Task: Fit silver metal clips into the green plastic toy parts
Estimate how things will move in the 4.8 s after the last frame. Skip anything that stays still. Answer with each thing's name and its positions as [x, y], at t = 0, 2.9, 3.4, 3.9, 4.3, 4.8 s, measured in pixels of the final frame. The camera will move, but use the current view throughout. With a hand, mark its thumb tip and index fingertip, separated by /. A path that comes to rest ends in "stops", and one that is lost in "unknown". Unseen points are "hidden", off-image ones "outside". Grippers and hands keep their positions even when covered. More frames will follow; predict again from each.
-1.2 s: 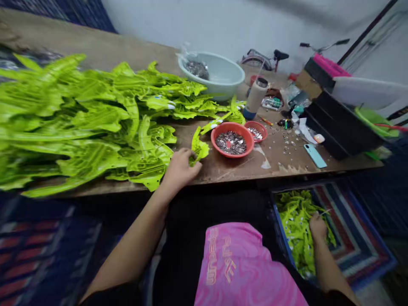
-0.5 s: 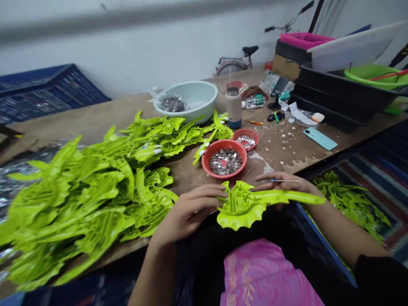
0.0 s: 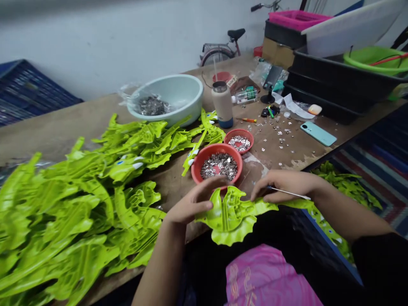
green plastic toy part: [235, 214] [190, 143] [190, 144] [188, 147] [186, 150] [204, 154]
small blue-handled screwdriver: [284, 191] [221, 154] [218, 157] [236, 134] [240, 125] [229, 140]
right hand: [264, 204]/[248, 204] [202, 153]/[212, 148] [201, 153]/[211, 154] [231, 140]/[234, 136] [228, 134]/[236, 128] [212, 148]/[220, 137]

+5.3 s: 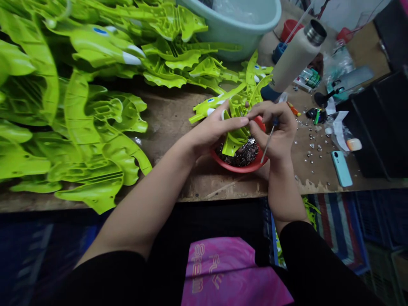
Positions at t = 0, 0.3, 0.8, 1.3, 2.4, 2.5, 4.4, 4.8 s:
green plastic toy part: [241, 116] [239, 129] [238, 129] [240, 100] [247, 106] [246, 105] [312, 242] hidden
green plastic toy part: hidden hidden hidden hidden hidden hidden [108, 170] [250, 225]
small blue-handled screwdriver: [270, 139] [271, 136] [261, 134] [271, 113] [256, 116] [255, 115] [330, 237] [287, 238]
left hand: [250, 122]/[249, 106] [240, 134]/[257, 115] [237, 132]/[251, 120] [235, 115]/[234, 92] unknown
right hand: [250, 122]/[262, 124] [255, 117]/[264, 122] [249, 115]/[254, 119] [274, 104]/[262, 109] [246, 115]/[265, 112] [243, 115]/[265, 112] [332, 231]/[317, 223] [287, 257]/[271, 211]

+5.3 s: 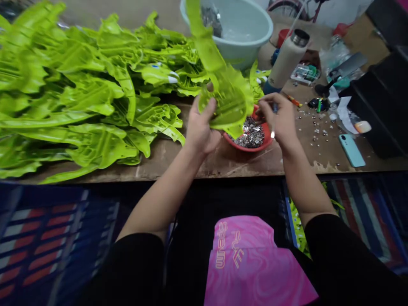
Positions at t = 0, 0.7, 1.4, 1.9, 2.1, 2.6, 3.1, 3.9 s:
small blue-handled screwdriver: [274, 115] [264, 113] [262, 110] [262, 109] [261, 109] [260, 109] [261, 109] [255, 124]
left hand: [217, 96]/[211, 87] [223, 94]/[213, 80] [225, 98]/[212, 86] [228, 102]/[216, 89] stops
right hand: [252, 102]/[253, 107] [245, 115]/[257, 107] [242, 106]/[247, 104] [242, 102]/[250, 103] [243, 104]/[256, 100] [242, 103]/[254, 101] [243, 105]/[256, 105] [243, 125]/[250, 117]

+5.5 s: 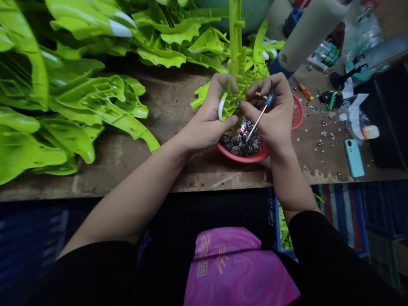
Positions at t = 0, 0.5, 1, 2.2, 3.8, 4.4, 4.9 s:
green plastic toy part: [234, 89] [238, 89] [224, 84] [241, 126] [231, 90] [237, 96] [243, 97]
small blue-handled screwdriver: [261, 115] [262, 117] [297, 96] [289, 121] hidden [243, 107] [254, 110]
left hand: [238, 124]/[232, 93] [245, 124]/[238, 99] [226, 104]/[210, 64] [229, 138]/[251, 105] [228, 103]/[223, 79] [239, 110]/[233, 88] [241, 108]/[234, 96]
right hand: [238, 99]/[253, 97] [237, 100]/[252, 101] [269, 92]/[289, 96] [256, 107]/[284, 112] unknown

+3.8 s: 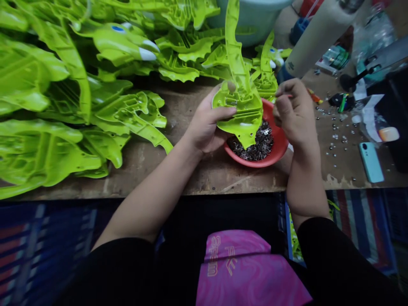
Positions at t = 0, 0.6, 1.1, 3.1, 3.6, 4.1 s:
green plastic toy part: [241, 100] [247, 105] [252, 105] [381, 226] [356, 210] [349, 246]
small blue-handled screwdriver: hidden [252, 115] [262, 116] outside [395, 226] [374, 254]
left hand: [238, 112]/[234, 91] [248, 118]/[243, 98] [251, 117]/[244, 105] unknown

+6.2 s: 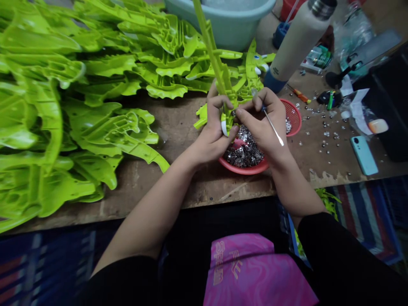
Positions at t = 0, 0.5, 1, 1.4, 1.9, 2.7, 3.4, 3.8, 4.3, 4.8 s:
green plastic toy part: [224, 89] [218, 95] [215, 96] [218, 98] [232, 114] [233, 142] [232, 106] [237, 102] [237, 102] [245, 105]
small blue-handled screwdriver: [270, 122] [275, 111] [270, 108] [272, 107] [297, 108] [262, 133] [250, 123] [242, 116] [246, 116] [257, 114]
left hand: [241, 129]/[229, 109] [221, 111]/[206, 85] [210, 100]/[219, 82] [213, 101]/[225, 84] [229, 123]/[237, 99] [231, 141]/[248, 121] [230, 112]/[222, 94] [239, 116]/[224, 99] [241, 116]/[227, 101] [239, 122]/[235, 105]
right hand: [230, 106]/[256, 113] [269, 115]/[276, 109] [265, 117]/[269, 113] [268, 117]/[271, 111] [270, 97]/[288, 96] [238, 121]/[250, 129] unknown

